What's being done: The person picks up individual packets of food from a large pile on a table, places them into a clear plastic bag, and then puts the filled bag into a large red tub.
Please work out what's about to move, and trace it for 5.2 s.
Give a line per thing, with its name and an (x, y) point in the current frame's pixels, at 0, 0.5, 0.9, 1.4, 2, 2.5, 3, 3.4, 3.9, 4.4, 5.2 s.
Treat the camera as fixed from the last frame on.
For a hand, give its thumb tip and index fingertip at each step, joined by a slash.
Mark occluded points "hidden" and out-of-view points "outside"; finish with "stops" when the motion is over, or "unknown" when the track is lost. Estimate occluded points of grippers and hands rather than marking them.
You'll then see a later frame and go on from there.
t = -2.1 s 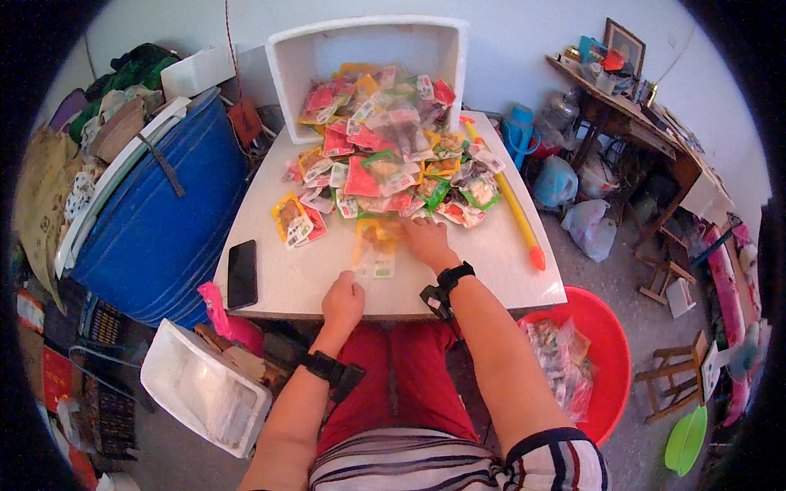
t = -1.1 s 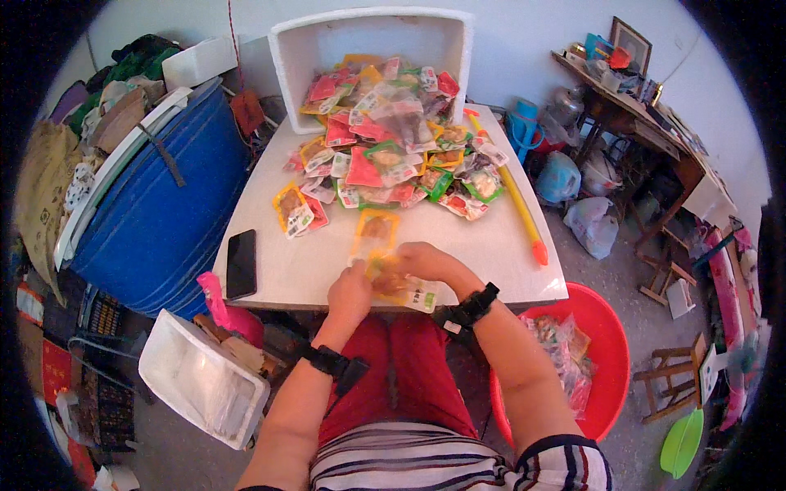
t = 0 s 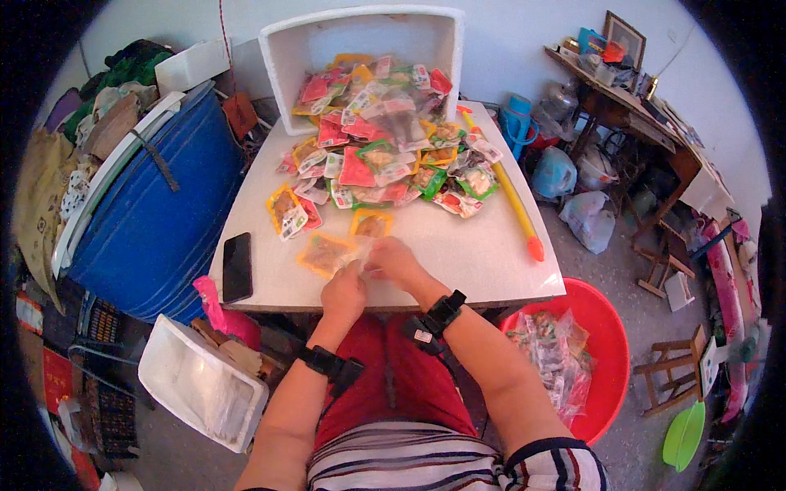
yellow food packet: (332, 257) (329, 257) (330, 257) (328, 256) (330, 259) (337, 261) (339, 262) (341, 262) (351, 260) (354, 263) (359, 268)
yellow food packet: (371, 228) (371, 228) (371, 228) (367, 232) (418, 281) (422, 266) (421, 282) (403, 281) (348, 286) (330, 284) (334, 287)
clear plastic bag: (338, 258) (333, 260) (334, 260) (332, 258) (335, 261) (342, 264) (335, 269) (339, 271) (346, 272) (347, 276) (344, 255)
left hand: (358, 279)/(356, 264) (337, 272)/(332, 259) (337, 272)/(333, 261) (342, 274)/(339, 262) (357, 281)/(354, 268) (369, 287)/(365, 277) (374, 279)/(369, 278) (384, 281)/(378, 282) (380, 295)/(376, 296) (385, 320)/(381, 300) (323, 242)/(333, 236)
right hand: (376, 251)/(375, 253) (369, 256)/(373, 236) (380, 274)/(388, 261) (389, 268)/(390, 267) (428, 321)/(428, 303) (440, 289)/(438, 277) (449, 286)/(442, 274) (414, 283)/(407, 274) (401, 288)/(399, 294) (399, 288)/(394, 286) (421, 279)/(420, 272)

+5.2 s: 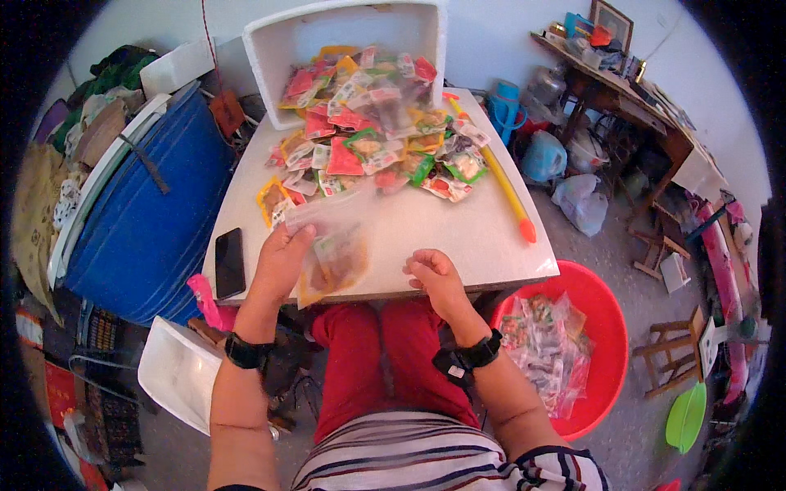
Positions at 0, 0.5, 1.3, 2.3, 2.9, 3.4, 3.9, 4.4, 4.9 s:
yellow food packet: (349, 255) (390, 288) (389, 313) (564, 363) (536, 390) hidden hidden hidden hidden
yellow food packet: (319, 270) (350, 295) (353, 311) (554, 363) (525, 387) hidden hidden hidden hidden
clear plastic bag: (333, 243) (364, 275) (378, 290) (566, 344) (538, 377) (580, 394) (564, 336) hidden hidden
left hand: (312, 231)/(321, 225) (323, 254)/(340, 245) (355, 311)/(359, 295) (344, 341)/(345, 333) (341, 339)/(342, 332) (338, 338)/(340, 331) (342, 345)/(342, 336) (274, 347)/(272, 342) (219, 392)/(216, 397)
right hand: (412, 264)/(411, 258) (403, 275)/(398, 273) (409, 291)/(393, 281) (569, 354)/(567, 350) (543, 385)/(541, 386) (582, 418)/(587, 414) (557, 360)/(562, 355) (432, 332)/(431, 326) (419, 339)/(417, 332)

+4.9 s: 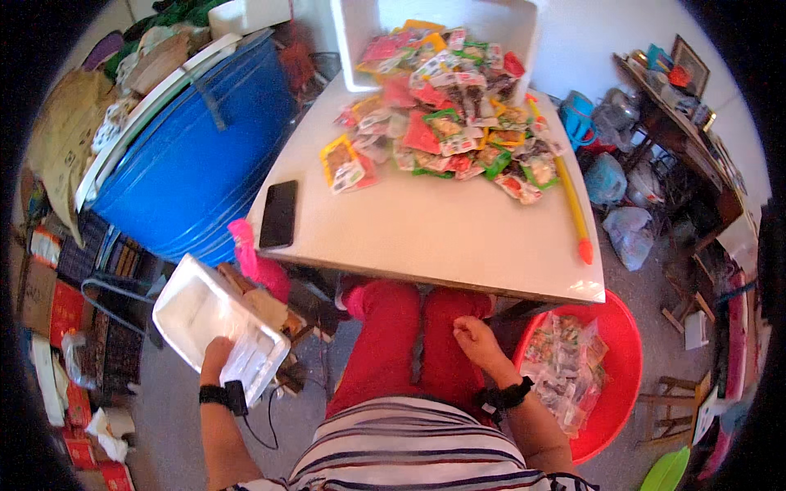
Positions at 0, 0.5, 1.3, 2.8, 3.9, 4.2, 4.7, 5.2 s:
clear plastic bag: hidden (223, 335) (410, 219) (410, 220) (416, 223) (420, 224) stops
red food packet: hidden hidden (446, 164) (454, 165) (495, 233) (478, 244) (466, 242) (465, 241)
left hand: (233, 344)/(229, 348) (207, 314)/(209, 317) (407, 230)/(407, 231) (406, 244)/(401, 228) (421, 248)/(421, 235) (425, 246)/(424, 234) (424, 245)/(422, 233) (421, 244)/(423, 224)
right hand: (456, 332)/(456, 325) (450, 328)/(448, 318) (411, 236)/(410, 230) (438, 182)/(442, 184) (522, 242)/(517, 236) (512, 250)/(504, 245) (487, 269)/(483, 262) (449, 277)/(450, 276)

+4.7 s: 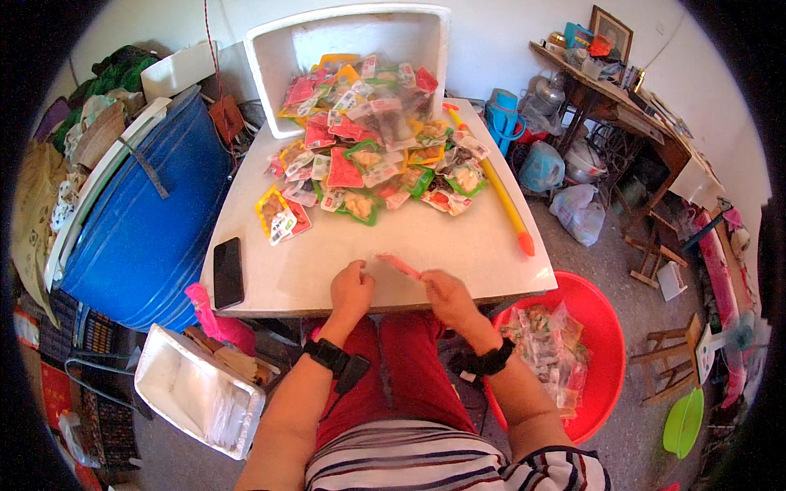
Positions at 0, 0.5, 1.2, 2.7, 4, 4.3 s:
red food packet: (400, 266) (401, 265) (404, 271) (411, 277) (374, 273) (352, 260)
left hand: (366, 276)/(363, 265) (364, 276)/(361, 257) (369, 280)/(366, 259) (370, 279)/(365, 272) (389, 289)/(390, 280) (391, 286)/(389, 278)
right hand: (429, 287)/(424, 281) (396, 302)/(396, 300) (434, 267)/(425, 253) (439, 276)/(436, 281) (406, 277)/(403, 283) (397, 276)/(392, 275)

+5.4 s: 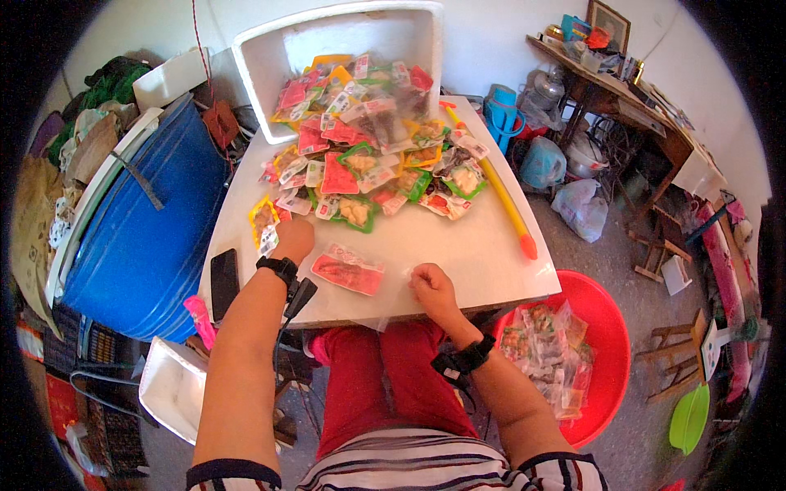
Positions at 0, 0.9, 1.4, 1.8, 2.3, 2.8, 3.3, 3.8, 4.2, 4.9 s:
red food packet: (284, 218) (308, 232) (399, 335) (411, 327) (399, 320) (398, 376) (398, 376) (440, 322) (444, 303) (413, 305)
left hand: (304, 232)/(302, 234) (285, 214)/(288, 209) (366, 334)/(377, 323) (369, 336)/(375, 319) (378, 339)/(377, 317) (415, 362)/(411, 321) (408, 367)/(409, 355) (381, 305)/(372, 295) (391, 311)/(380, 305) (386, 295)/(381, 296)
right hand: (414, 282)/(413, 276) (417, 274)/(417, 271) (422, 317)/(404, 307) (443, 315)/(441, 299) (434, 312)/(436, 295) (418, 341)/(406, 322) (421, 337)/(413, 321) (478, 306)/(476, 301) (479, 303)/(477, 298) (444, 301)/(440, 299)

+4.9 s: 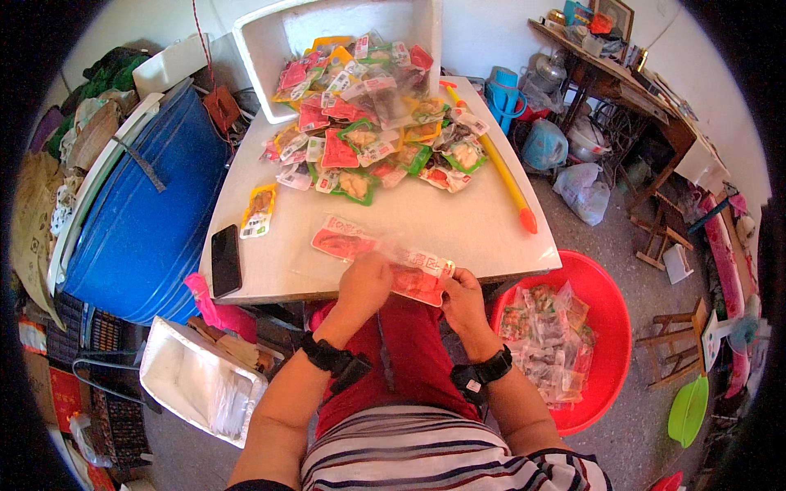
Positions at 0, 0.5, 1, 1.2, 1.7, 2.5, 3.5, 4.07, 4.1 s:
clear plastic bag: (348, 252) (350, 255) (347, 256) (350, 252) (345, 251) (419, 276) (544, 329) (578, 319) (581, 315)
red food packet: (345, 241) (346, 239) (349, 242) (351, 238) (345, 234) (395, 279) (547, 325) (580, 319) (583, 314)
red food packet: (411, 274) (360, 262) (337, 263) (338, 257) (331, 255) (364, 288) (537, 335) (574, 328) (577, 324)
left hand: (385, 267)/(380, 268) (391, 278)/(384, 280) (385, 282)/(382, 282) (386, 282)/(382, 281) (381, 301)/(379, 283) (355, 267)/(366, 261) (350, 345)/(347, 322) unknown
right hand: (444, 273)/(439, 271) (402, 270)/(397, 274) (387, 275)/(377, 270) (385, 274)/(375, 269) (413, 275)/(403, 269) (447, 266)/(450, 231) (542, 335)/(544, 336) (582, 317)/(583, 319) (586, 312)/(587, 315)

